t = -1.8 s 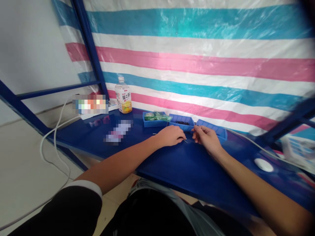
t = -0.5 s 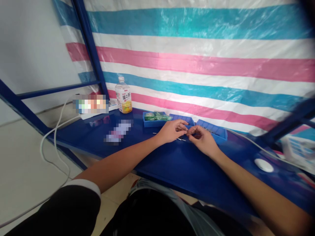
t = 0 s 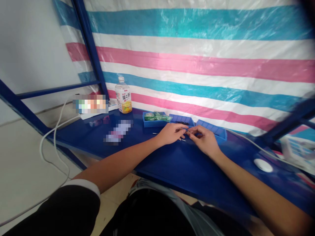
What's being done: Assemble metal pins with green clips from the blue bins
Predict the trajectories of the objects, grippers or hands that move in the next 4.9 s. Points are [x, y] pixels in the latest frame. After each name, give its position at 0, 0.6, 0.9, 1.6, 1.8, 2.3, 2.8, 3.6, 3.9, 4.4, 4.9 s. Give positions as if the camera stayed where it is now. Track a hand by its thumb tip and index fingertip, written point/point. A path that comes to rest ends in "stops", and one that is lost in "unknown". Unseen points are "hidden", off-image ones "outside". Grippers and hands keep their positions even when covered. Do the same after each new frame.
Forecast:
thin metal pin: [187, 131] [186, 132] [186, 132] [198, 127] hidden hidden hidden hidden hidden hidden hidden
thin metal pin: hidden hidden hidden hidden [182, 138] [184, 133] [186, 132] stops
left hand: [186, 132]/[189, 129] [186, 134]/[180, 127] [185, 132]/[183, 125] [184, 142]/[187, 141] [181, 139]/[189, 135] [181, 135]/[187, 135] [189, 132]/[190, 128] [184, 130]/[189, 128] [186, 132]/[189, 129] [185, 133]/[183, 127] [183, 133]/[185, 127]
right hand: [188, 133]/[189, 132] [188, 133]/[185, 129] [186, 135]/[185, 135] [201, 122]/[198, 130] [196, 125]/[193, 132] [189, 132]/[189, 137] [187, 136]/[189, 132] [190, 133]/[190, 131] [188, 133]/[189, 132] [187, 134]/[186, 133] [188, 133]/[187, 133]

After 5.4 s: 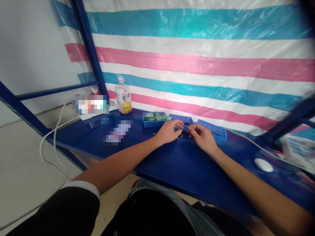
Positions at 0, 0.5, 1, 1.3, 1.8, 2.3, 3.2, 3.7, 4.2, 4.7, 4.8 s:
thin metal pin: hidden hidden [186, 132] [187, 130] [188, 130] [185, 132] [186, 134] [197, 123] hidden hidden hidden
left hand: [181, 131]/[184, 125] [182, 139]/[187, 138] [181, 135]/[186, 132] [186, 132]/[187, 128] [186, 130]/[188, 129] [185, 130]/[183, 129] [187, 133]/[182, 126] [181, 138]/[183, 134] stops
right hand: [188, 127]/[188, 130] [188, 131]/[188, 134] [187, 134]/[187, 136] [186, 134]/[188, 131] [190, 133]/[189, 130] [185, 137]/[186, 133] [186, 136]/[185, 139] [196, 125]/[194, 128] [193, 135]/[188, 134] [194, 139]/[187, 139] [191, 139]/[185, 139]

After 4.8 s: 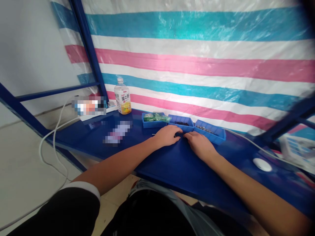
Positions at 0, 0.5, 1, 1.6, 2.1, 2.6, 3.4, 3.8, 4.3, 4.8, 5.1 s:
thin metal pin: hidden [182, 132] [185, 131] [187, 130] [186, 131] [184, 131] [185, 130] [188, 128] hidden hidden hidden
left hand: [180, 138]/[183, 134] [180, 137]/[185, 132] [183, 133]/[186, 130] [186, 134]/[187, 126] [183, 133]/[187, 132] [182, 133]/[182, 128] [182, 133]/[184, 122] [178, 130]/[183, 125] [178, 131]/[183, 125] [180, 132]/[184, 126] [183, 134]/[186, 130]
right hand: [190, 139]/[184, 140] [186, 136]/[183, 133] [185, 134]/[185, 133] [187, 136]/[188, 131] [187, 134]/[187, 133] [185, 134]/[185, 129] [186, 131]/[184, 134] [187, 130]/[185, 132] [185, 137]/[180, 138] [188, 132]/[187, 124] [185, 132]/[187, 132]

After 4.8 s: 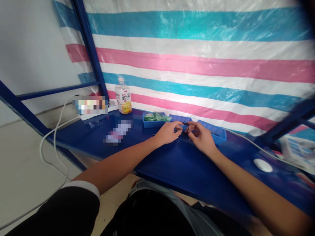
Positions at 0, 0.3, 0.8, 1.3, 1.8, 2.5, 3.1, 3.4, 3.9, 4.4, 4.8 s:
thin metal pin: [187, 129] [185, 130] [185, 130] [187, 131] [186, 130] [184, 132] [185, 130] [191, 124] hidden hidden hidden
right hand: [189, 132]/[187, 124] [185, 132]/[187, 132] [186, 132]/[185, 132] [186, 134]/[188, 130] [186, 133]/[187, 132] [185, 134]/[184, 131] [187, 130]/[185, 133] [193, 122]/[189, 129] [185, 138]/[181, 135] [184, 137]/[182, 136] [187, 138]/[180, 138]

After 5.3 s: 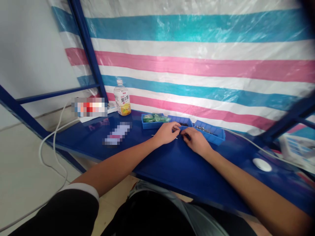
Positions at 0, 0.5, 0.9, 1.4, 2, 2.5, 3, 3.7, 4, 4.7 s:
left hand: [177, 132]/[182, 128] [182, 132]/[184, 130] [182, 132]/[185, 130] [183, 132]/[186, 131] [182, 132]/[186, 130] [181, 134]/[181, 128] [180, 136]/[181, 126] [181, 135]/[182, 128] [183, 134]/[184, 129] [185, 135]/[186, 124]
right hand: [186, 136]/[181, 136] [187, 131]/[189, 126] [185, 132]/[186, 132] [183, 134]/[186, 133] [185, 133]/[185, 132] [184, 134]/[183, 133] [183, 133]/[182, 132] [182, 136]/[182, 137] [186, 134]/[185, 134] [185, 134]/[184, 136]

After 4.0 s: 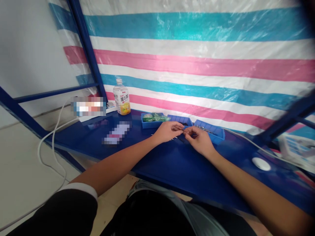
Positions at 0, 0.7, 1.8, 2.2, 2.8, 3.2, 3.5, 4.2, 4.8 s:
thin metal pin: [184, 131] [185, 131] [190, 127] hidden hidden hidden hidden hidden hidden
left hand: [183, 133]/[184, 129] [185, 134]/[186, 123] [180, 141]/[185, 142] [181, 132]/[182, 128] [182, 131]/[187, 129] [181, 131]/[181, 129] [182, 134]/[178, 130] [183, 134]/[184, 125] [178, 128]/[180, 120]
right hand: [185, 134]/[185, 134] [185, 134]/[184, 135] [189, 127]/[188, 132] [186, 130]/[185, 130] [186, 131]/[187, 131] [184, 133]/[185, 129] [186, 133]/[182, 129] [184, 134]/[182, 136] [188, 126]/[184, 130]

